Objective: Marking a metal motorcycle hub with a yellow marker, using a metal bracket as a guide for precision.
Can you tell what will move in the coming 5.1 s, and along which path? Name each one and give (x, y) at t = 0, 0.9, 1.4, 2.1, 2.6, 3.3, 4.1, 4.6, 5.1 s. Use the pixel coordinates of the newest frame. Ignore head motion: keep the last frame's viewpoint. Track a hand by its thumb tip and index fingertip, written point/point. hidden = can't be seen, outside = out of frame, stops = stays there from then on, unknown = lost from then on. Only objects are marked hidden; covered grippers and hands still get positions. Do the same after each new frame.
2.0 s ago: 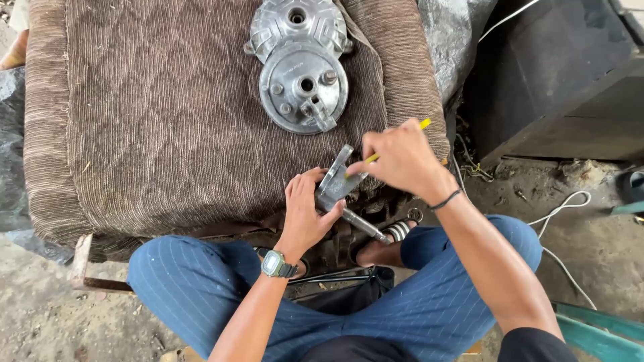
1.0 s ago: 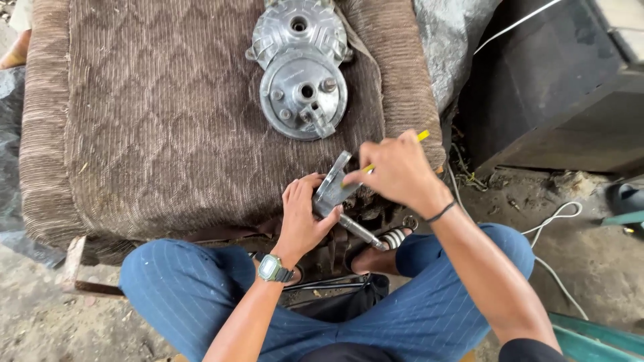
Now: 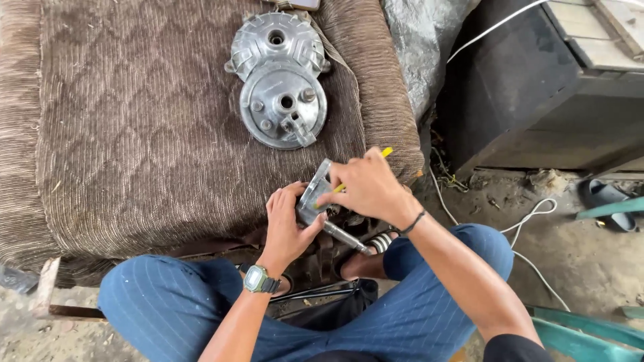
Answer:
yellow marker: (353, 179) (360, 174) (368, 166) (369, 175) (366, 181) (371, 185) (370, 193) (360, 208) (368, 199)
right hand: (312, 203)/(338, 190) (315, 197)/(345, 186) (327, 183)/(354, 174) (323, 186)/(343, 185) (321, 188)/(340, 192) (335, 181)/(343, 190) (335, 188)/(343, 193) (326, 201)/(333, 206) (334, 190)/(340, 201)

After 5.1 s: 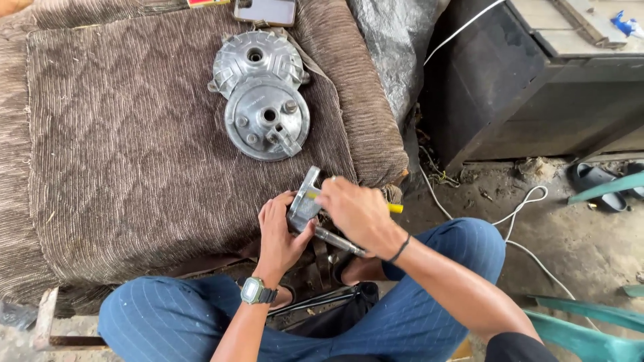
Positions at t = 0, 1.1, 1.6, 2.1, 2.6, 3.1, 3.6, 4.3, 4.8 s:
yellow marker: (354, 202) (356, 198) (347, 210) (353, 204) (356, 199) (348, 211) (354, 205) (347, 213) (359, 200)
right hand: (321, 196)/(328, 206) (321, 192)/(332, 199) (313, 206)/(321, 215) (317, 198)/(326, 210) (321, 195)/(331, 200) (313, 204)/(323, 218) (319, 201)/(327, 214) (310, 207)/(321, 218) (325, 194)/(334, 203)

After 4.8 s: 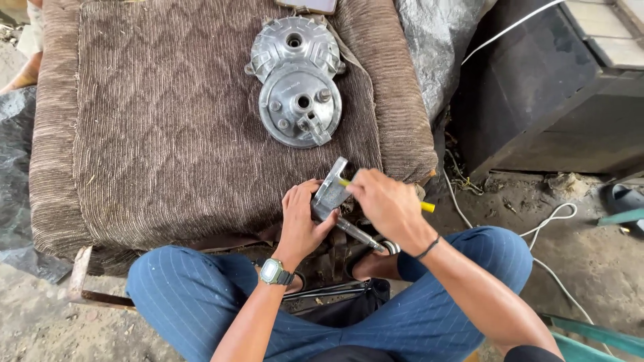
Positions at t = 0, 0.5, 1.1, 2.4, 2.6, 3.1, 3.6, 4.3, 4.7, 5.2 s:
yellow marker: (386, 195) (387, 195) (387, 198) (394, 186) (375, 191) (385, 174) (378, 172) (382, 167) (366, 179) (379, 168)
right hand: (353, 186)/(360, 196) (351, 184)/(360, 193) (352, 190)/(362, 197) (359, 182)/(371, 184) (337, 201)/(353, 205) (346, 192)/(359, 188) (342, 190)/(355, 189) (342, 183)/(359, 183) (331, 197)/(345, 197) (342, 181)/(355, 182)

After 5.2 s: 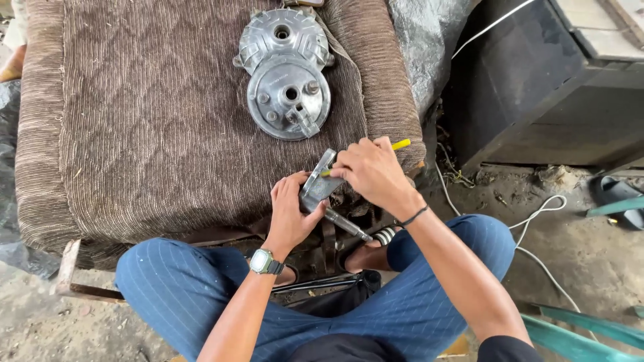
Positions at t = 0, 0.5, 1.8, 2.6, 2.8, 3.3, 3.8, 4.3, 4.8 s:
yellow marker: (366, 158) (355, 167) (363, 162) (351, 174) (366, 162) (362, 162) (357, 170) (367, 159) (349, 174)
right hand: (329, 171)/(343, 172) (315, 184)/(333, 182) (323, 175)/(339, 176) (314, 191)/(330, 187) (326, 175)/(342, 179) (324, 175)/(340, 178) (321, 185)/(337, 182) (331, 171)/(346, 170) (312, 189)/(328, 190)

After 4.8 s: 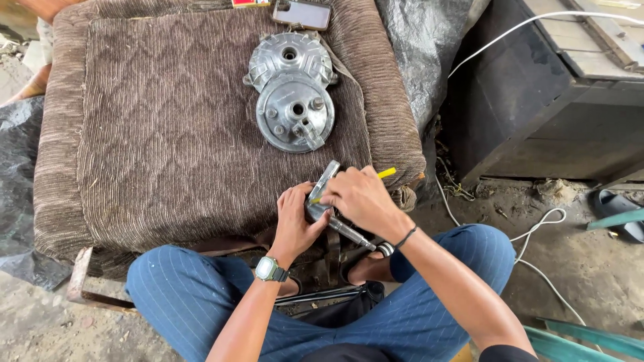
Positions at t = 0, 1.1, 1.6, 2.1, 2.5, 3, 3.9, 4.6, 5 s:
yellow marker: (353, 186) (367, 177) (364, 184) (358, 195) (360, 196) (367, 195) (371, 189) (363, 199) (360, 203)
right hand: (317, 200)/(333, 201) (328, 186)/(344, 188) (325, 194)/(341, 196) (322, 202)/(336, 204) (322, 198)/(336, 201) (328, 192)/(341, 203) (336, 184)/(349, 189) (330, 195)/(339, 203) (326, 198)/(336, 207)

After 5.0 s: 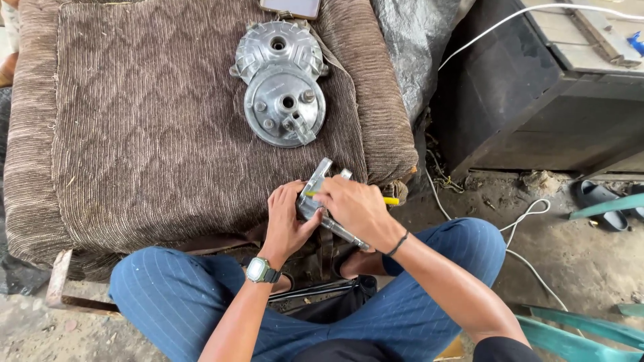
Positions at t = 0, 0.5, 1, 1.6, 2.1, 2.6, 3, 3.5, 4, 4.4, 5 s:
yellow marker: (352, 198) (367, 187) (354, 200) (355, 198) (357, 197) (355, 197) (362, 190) (356, 202) (364, 191) (364, 193) (368, 186)
right hand: (318, 194)/(328, 202) (332, 181)/(343, 188) (320, 194)/(329, 207) (322, 190)/(330, 201) (323, 194)/(332, 197) (321, 193)/(331, 200) (328, 186)/(339, 188) (323, 198)/(332, 202) (329, 186)/(339, 188) (330, 189)/(338, 192) (337, 180)/(346, 182)

